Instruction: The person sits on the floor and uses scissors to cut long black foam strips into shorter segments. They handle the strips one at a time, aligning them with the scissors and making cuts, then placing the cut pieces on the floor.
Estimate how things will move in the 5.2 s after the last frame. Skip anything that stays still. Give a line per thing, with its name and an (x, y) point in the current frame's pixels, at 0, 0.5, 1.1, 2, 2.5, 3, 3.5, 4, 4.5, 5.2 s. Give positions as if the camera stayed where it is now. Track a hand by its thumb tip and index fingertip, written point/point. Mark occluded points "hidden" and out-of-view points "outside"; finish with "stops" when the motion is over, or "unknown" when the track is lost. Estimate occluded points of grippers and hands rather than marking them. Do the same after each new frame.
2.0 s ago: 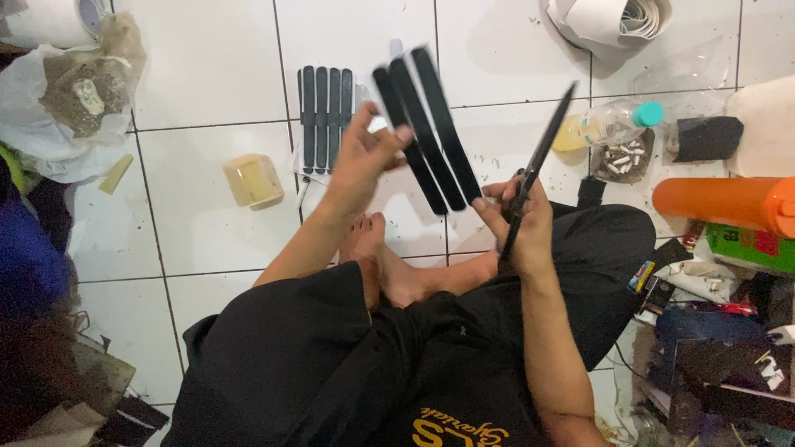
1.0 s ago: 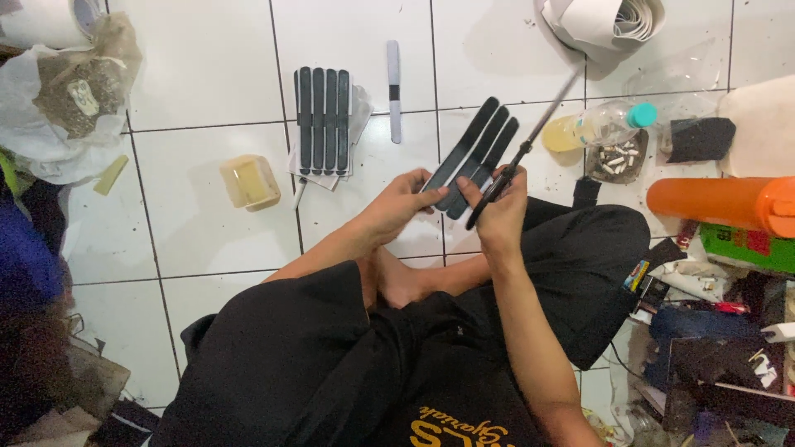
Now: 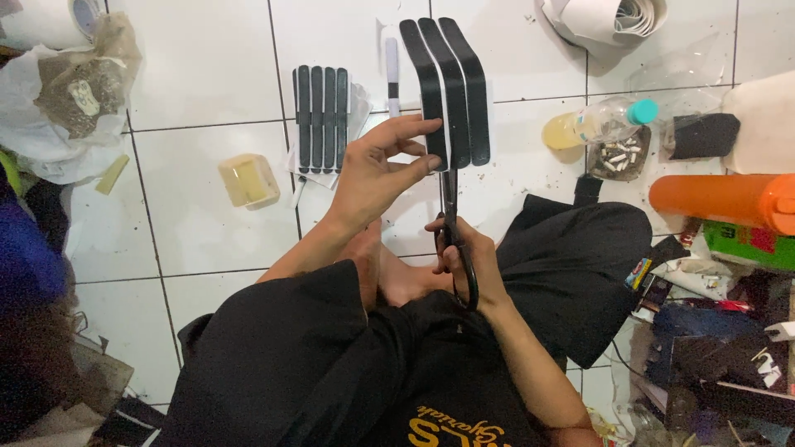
black scissors: (452, 217) (452, 222) (447, 222) (449, 224) (452, 224) (442, 227) (444, 232) (440, 220) (448, 215) (449, 215)
single black foam strip: (429, 89) (432, 98) (429, 109) (434, 128) (437, 136) (425, 133) (430, 144) (419, 148) (431, 163) (431, 163)
joined pair of black foam strips: (465, 87) (467, 96) (461, 106) (465, 124) (466, 131) (457, 129) (458, 134) (451, 128) (460, 145) (460, 145)
left hand: (435, 164)/(431, 122) (439, 167)/(434, 126) (430, 161)/(423, 116) (433, 165)/(426, 121) (438, 177)/(431, 135) (423, 151)/(414, 111) (431, 165)/(418, 124) (416, 149)/(410, 124) (433, 163)/(424, 131) (431, 165)/(422, 129)
right hand: (442, 245)/(426, 230) (452, 261)/(429, 235) (440, 261)/(434, 263) (448, 254)/(433, 260) (447, 256)/(433, 263) (433, 265)/(429, 269) (443, 250)/(426, 264) (443, 251)/(426, 260) (424, 227)/(413, 209) (442, 238)/(419, 228)

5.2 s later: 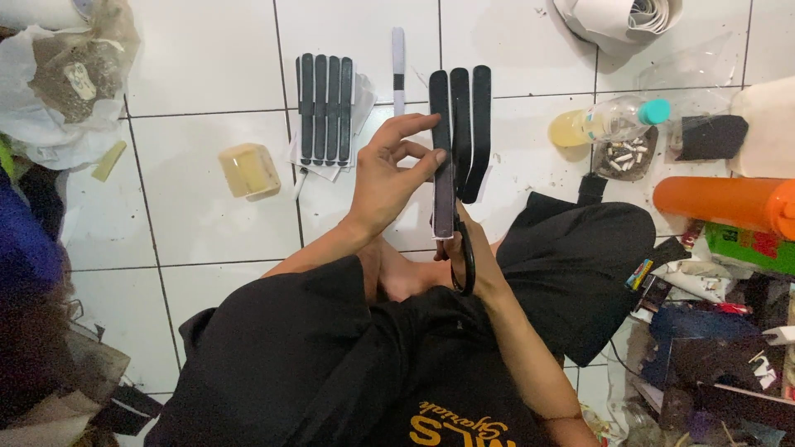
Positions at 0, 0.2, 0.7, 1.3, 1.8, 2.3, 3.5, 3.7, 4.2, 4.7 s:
single black foam strip: (442, 154) (445, 157) (440, 167) (442, 179) (447, 187) (448, 193) (427, 207) (421, 207) (421, 166) (415, 159)
joined pair of black foam strips: (472, 137) (476, 139) (471, 149) (472, 154) (475, 156) (478, 158) (476, 167) (476, 157) (468, 170) (453, 182)
left hand: (442, 156)/(433, 119) (446, 159)/(437, 122) (439, 148)/(427, 103) (443, 155)/(437, 116) (447, 165)/(443, 125) (446, 167)/(442, 121) (446, 156)/(438, 174) (447, 154)/(450, 174) (443, 156)/(445, 162) (442, 161)/(445, 162)
right hand: (451, 231)/(426, 220) (449, 226)/(428, 223) (454, 240)/(426, 232) (446, 237)/(427, 233) (449, 233)/(435, 241) (456, 225)/(436, 237) (467, 245)/(427, 241) (462, 237)/(430, 251) (468, 244)/(431, 246) (470, 248)/(441, 257)

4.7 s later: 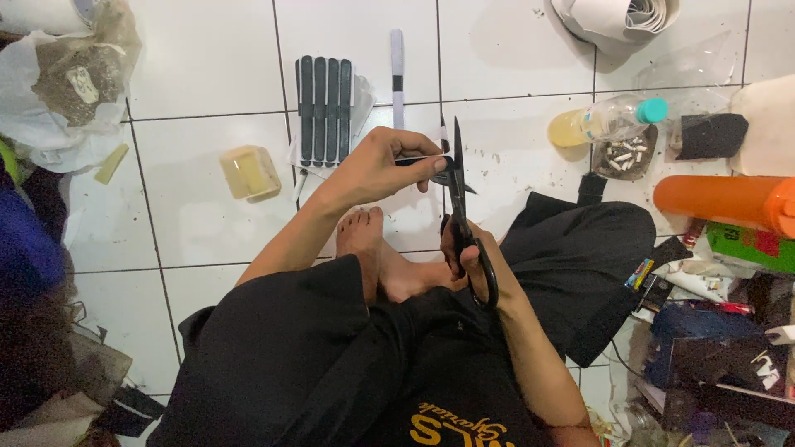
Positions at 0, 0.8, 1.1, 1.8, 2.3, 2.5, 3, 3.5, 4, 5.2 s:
single black foam strip: (415, 160) (415, 161) (411, 158) (452, 120) (434, 95) (437, 98) (444, 95) (443, 108) (446, 109) (443, 102)
left hand: (441, 162)/(445, 163) (446, 171)/(450, 170) (441, 177)/(440, 176) (458, 143)/(440, 108) (453, 149)/(438, 120) (455, 153)/(439, 122) (454, 156)/(444, 121) (448, 146)/(439, 98) (450, 157)/(439, 111) (440, 132)/(435, 95)
right hand: (469, 248)/(441, 257) (443, 244)/(430, 252) (458, 244)/(440, 263) (494, 225)/(438, 242) (484, 229)/(436, 239) (480, 228)/(435, 237) (478, 237)/(436, 246) (469, 240)/(431, 247) (459, 235)/(431, 247) (456, 240)/(432, 263)

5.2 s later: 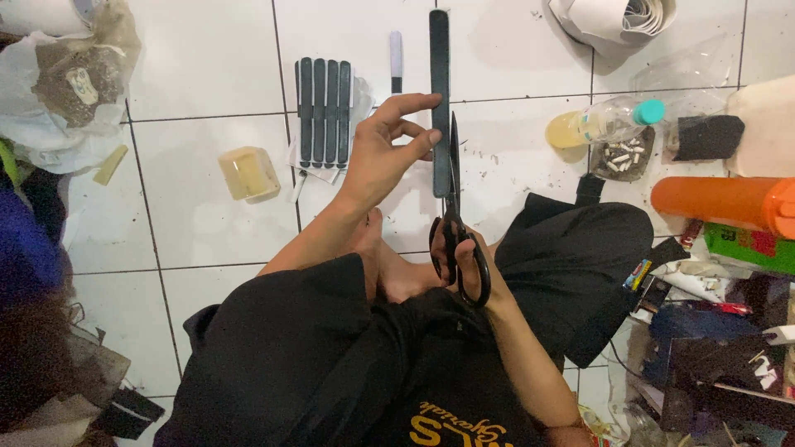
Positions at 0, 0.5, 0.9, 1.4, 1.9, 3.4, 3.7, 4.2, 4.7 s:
single black foam strip: (441, 104) (444, 117) (445, 124) (441, 131) (443, 134) (444, 162) (440, 175) (444, 179) (449, 189)
joined pair of black foam strips: hidden (446, 175) hidden hidden hidden (367, 192) stops
left hand: (439, 134)/(433, 97) (445, 148)/(438, 106) (451, 155)/(441, 109) (443, 148)/(437, 112) (446, 150)/(439, 113) (443, 148)/(431, 99) (440, 149)/(432, 102) (445, 151)/(434, 102) (452, 166)/(443, 117)
right hand: (455, 242)/(431, 265) (457, 224)/(455, 269) (445, 233)/(436, 258) (430, 239)/(446, 261) (417, 237)/(432, 253) (461, 235)/(442, 258) (446, 220)/(450, 259) (454, 233)/(436, 247) (463, 225)/(437, 240)

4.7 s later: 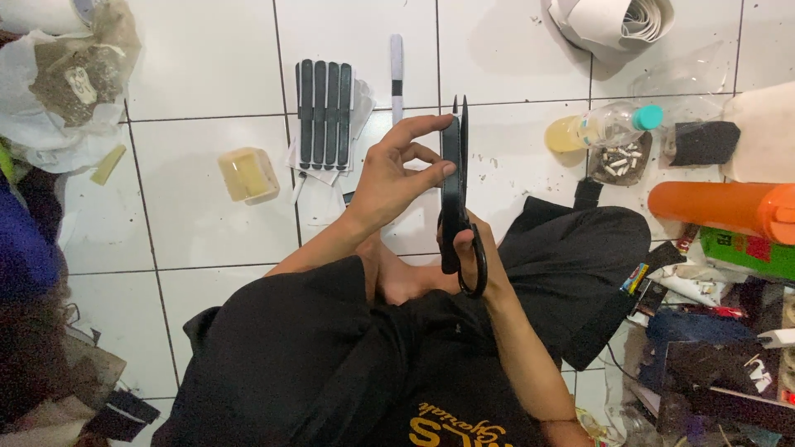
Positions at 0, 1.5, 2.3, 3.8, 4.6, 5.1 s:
black scissors: (462, 201) (458, 199) (459, 199) (474, 221) (520, 169) (488, 181)
single black foam strip: (451, 192) (418, 208) (414, 202) (409, 195) (430, 148) (396, 80)
left hand: (454, 170)/(446, 121) (445, 156)/(453, 162) (443, 153)/(451, 159) (450, 187)/(444, 192) (426, 174)/(433, 163) (397, 74)/(400, 80)
right hand: (465, 228)/(438, 243) (461, 247)/(433, 231) (461, 245)/(437, 231) (484, 264)/(474, 269) (490, 172)/(501, 180) (470, 193)/(475, 199)

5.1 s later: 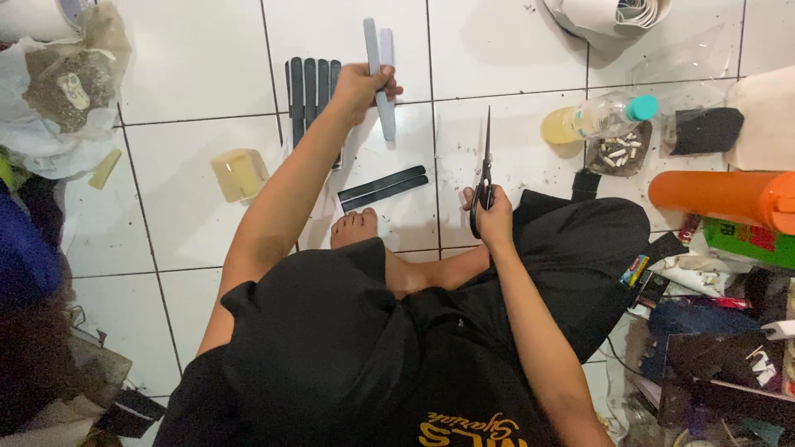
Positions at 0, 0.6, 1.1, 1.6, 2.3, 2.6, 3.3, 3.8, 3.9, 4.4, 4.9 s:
black scissors: (486, 176) (494, 178) (500, 176) (482, 152) (461, 204) (453, 201) (503, 150) (507, 138) (496, 156) (448, 192) (448, 196)
single black foam strip: (379, 79) (390, 63) (383, 66) stops
joined pair of black foam strips: (383, 187) (383, 187) (394, 179) (422, 114) (353, 61) (372, 69) (430, 86) (435, 95) (418, 57) (444, 62) (441, 71)
left hand: (390, 68)/(393, 75) (414, 73)/(382, 53) (402, 182)/(394, 152) (419, 93)/(427, 98) (411, 98)/(405, 92) (420, 118)/(414, 109) (433, 149)/(434, 142) (431, 147)/(423, 111) (420, 124)/(410, 84) (436, 135)/(431, 95) (438, 140)/(431, 99)
right hand: (467, 189)/(473, 195) (476, 188)/(481, 195) (478, 186)/(491, 194) (453, 180)/(468, 174) (445, 227)/(445, 211) (442, 225)/(438, 224) (454, 184)/(473, 170) (471, 149)/(472, 145) (481, 174)/(465, 167) (437, 222)/(424, 210) (446, 233)/(425, 220)

